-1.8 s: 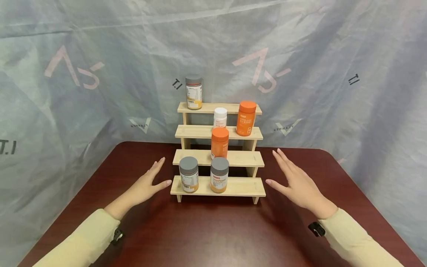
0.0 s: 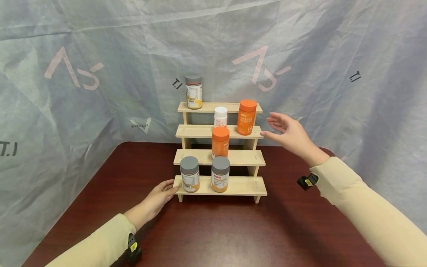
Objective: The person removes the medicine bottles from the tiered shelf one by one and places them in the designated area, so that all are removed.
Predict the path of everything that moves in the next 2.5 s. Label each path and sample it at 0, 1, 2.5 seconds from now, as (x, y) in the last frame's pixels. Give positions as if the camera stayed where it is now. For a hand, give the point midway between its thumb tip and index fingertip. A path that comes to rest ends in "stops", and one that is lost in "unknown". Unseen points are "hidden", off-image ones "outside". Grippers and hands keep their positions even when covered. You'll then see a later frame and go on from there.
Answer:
right hand: (268, 123) (240, 104) (205, 94)

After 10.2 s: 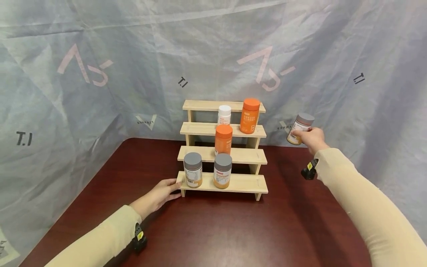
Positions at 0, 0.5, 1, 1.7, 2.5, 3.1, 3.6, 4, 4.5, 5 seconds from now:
gray-capped medicine bottle with white and yellow label: (300, 129) (305, 137) (308, 145) (306, 156) stops
right hand: (300, 129) (305, 138) (307, 146) (307, 157) (313, 154) (315, 150) (316, 148) (315, 139) (317, 135) (312, 129)

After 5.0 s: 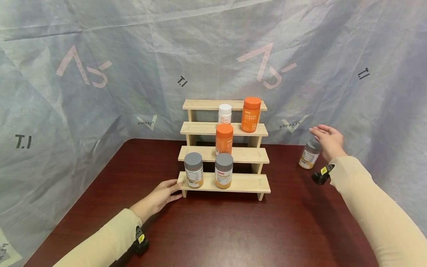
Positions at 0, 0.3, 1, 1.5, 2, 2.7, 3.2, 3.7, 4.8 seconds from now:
right hand: (315, 127) (312, 124) (299, 123) (289, 123) (278, 119) (264, 117) (251, 118) (250, 119) (257, 118)

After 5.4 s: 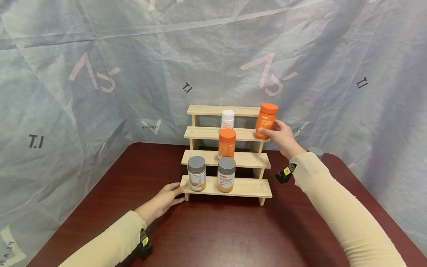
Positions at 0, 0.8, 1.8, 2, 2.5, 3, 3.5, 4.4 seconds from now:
orange medicine bottle: (266, 122) (271, 122) (284, 130) (285, 135) (289, 144) (291, 151) (292, 158) (292, 160)
right hand: (266, 124) (271, 125) (283, 133) (284, 138) (289, 148) (292, 154) (294, 161) (294, 164)

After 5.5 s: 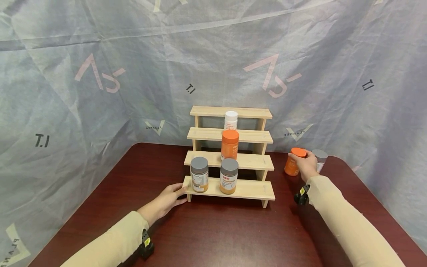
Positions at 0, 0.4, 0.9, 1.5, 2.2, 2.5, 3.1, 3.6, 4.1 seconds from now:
right hand: (299, 151) (301, 139) (299, 137) (295, 127) (286, 123) (281, 122) (264, 123) (252, 123) (241, 124)

